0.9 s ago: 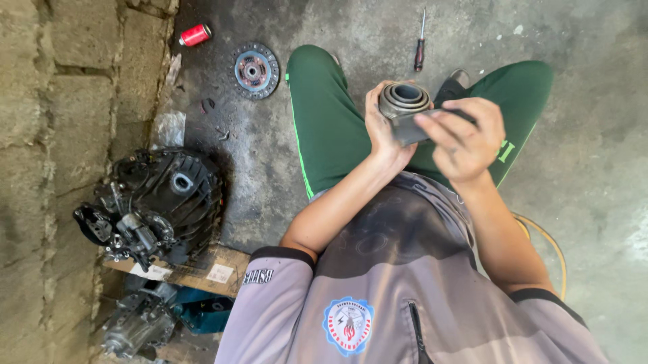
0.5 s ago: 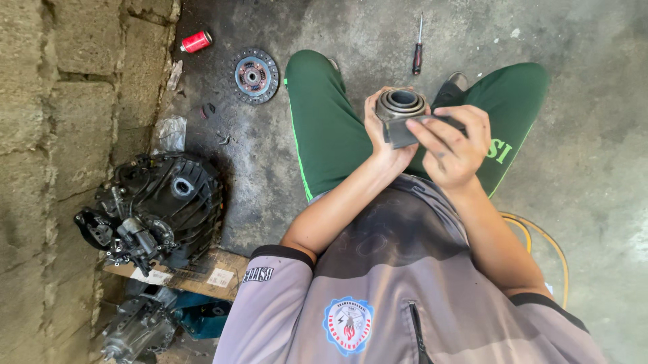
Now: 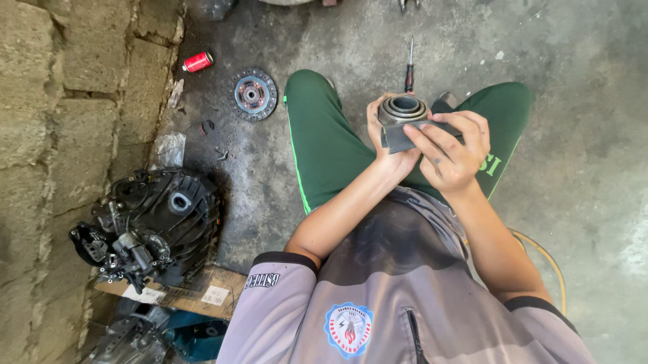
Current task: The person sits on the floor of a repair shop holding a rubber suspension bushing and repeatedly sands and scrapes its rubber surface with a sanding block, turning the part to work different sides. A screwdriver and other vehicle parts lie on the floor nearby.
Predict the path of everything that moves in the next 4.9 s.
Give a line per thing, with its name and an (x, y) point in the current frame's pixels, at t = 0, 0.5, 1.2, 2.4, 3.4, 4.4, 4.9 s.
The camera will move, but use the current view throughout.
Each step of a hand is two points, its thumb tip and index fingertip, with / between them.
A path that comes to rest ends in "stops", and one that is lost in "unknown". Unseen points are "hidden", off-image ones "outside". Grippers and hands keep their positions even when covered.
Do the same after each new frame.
round metal bearing-like bushing: (402, 111) (408, 95) (404, 78) (397, 90) (398, 111) (414, 112) (426, 113)
dark gray sandpaper piece: (408, 135) (425, 117) (421, 104) (404, 123) (400, 140) (420, 136) (428, 134)
left hand: (378, 99)/(407, 99) (384, 80)/(402, 82) (383, 60)/(403, 72) (374, 69)/(402, 73) (373, 94)/(406, 94) (387, 97)/(412, 97) (396, 101)/(412, 98)
right hand: (427, 144)/(417, 126) (443, 130)/(433, 108) (437, 115)/(429, 95) (425, 132)/(418, 109) (418, 151)/(407, 131) (442, 144)/(429, 128) (449, 142)/(436, 125)

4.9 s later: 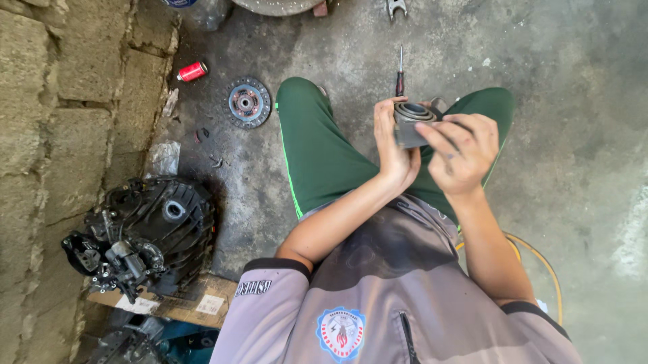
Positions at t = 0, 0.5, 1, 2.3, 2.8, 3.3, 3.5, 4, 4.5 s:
round metal bearing-like bushing: (414, 114) (406, 107) (411, 107) (404, 113) (403, 107) (385, 101) (383, 100) (380, 99) (386, 95)
dark gray sandpaper piece: (416, 133) (409, 125) (413, 127) (422, 125) (420, 119) (404, 115) (398, 118) (393, 119) (399, 122)
left hand: (385, 103)/(400, 100) (378, 99)/(389, 96) (384, 100)/(392, 99) (381, 99)/(390, 103) (384, 95)/(403, 91) (366, 89)/(387, 82) (366, 90)/(379, 81) (360, 86)/(377, 79) (360, 91)/(363, 65)
right hand: (436, 141)/(423, 124) (430, 134)/(417, 117) (430, 134)/(418, 118) (443, 131)/(433, 118) (429, 126)/(419, 114) (424, 128)/(410, 107) (419, 127)/(404, 109) (413, 130)/(399, 111) (415, 129)/(406, 112)

